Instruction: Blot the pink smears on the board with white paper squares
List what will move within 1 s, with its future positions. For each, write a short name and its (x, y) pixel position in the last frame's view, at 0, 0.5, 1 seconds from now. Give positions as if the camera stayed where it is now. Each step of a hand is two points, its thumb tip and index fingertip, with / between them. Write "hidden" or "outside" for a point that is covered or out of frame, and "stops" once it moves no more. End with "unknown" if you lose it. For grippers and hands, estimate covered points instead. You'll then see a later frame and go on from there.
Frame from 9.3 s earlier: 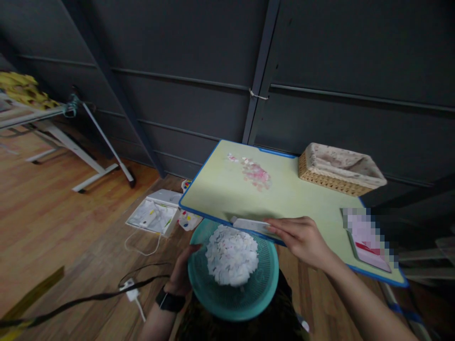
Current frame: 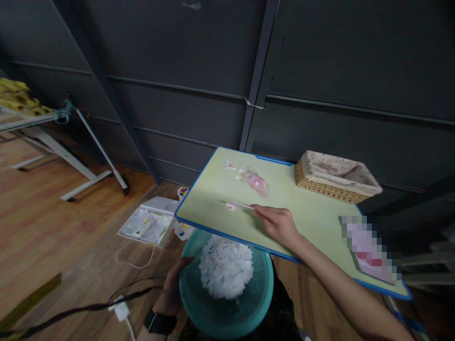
white paper card: (242, 206) (247, 218) (248, 231)
small pink-stained paper square: (230, 207) (232, 219) (231, 231)
right hand: (259, 214)/(248, 209) (267, 228)/(254, 221) (271, 238)/(256, 232)

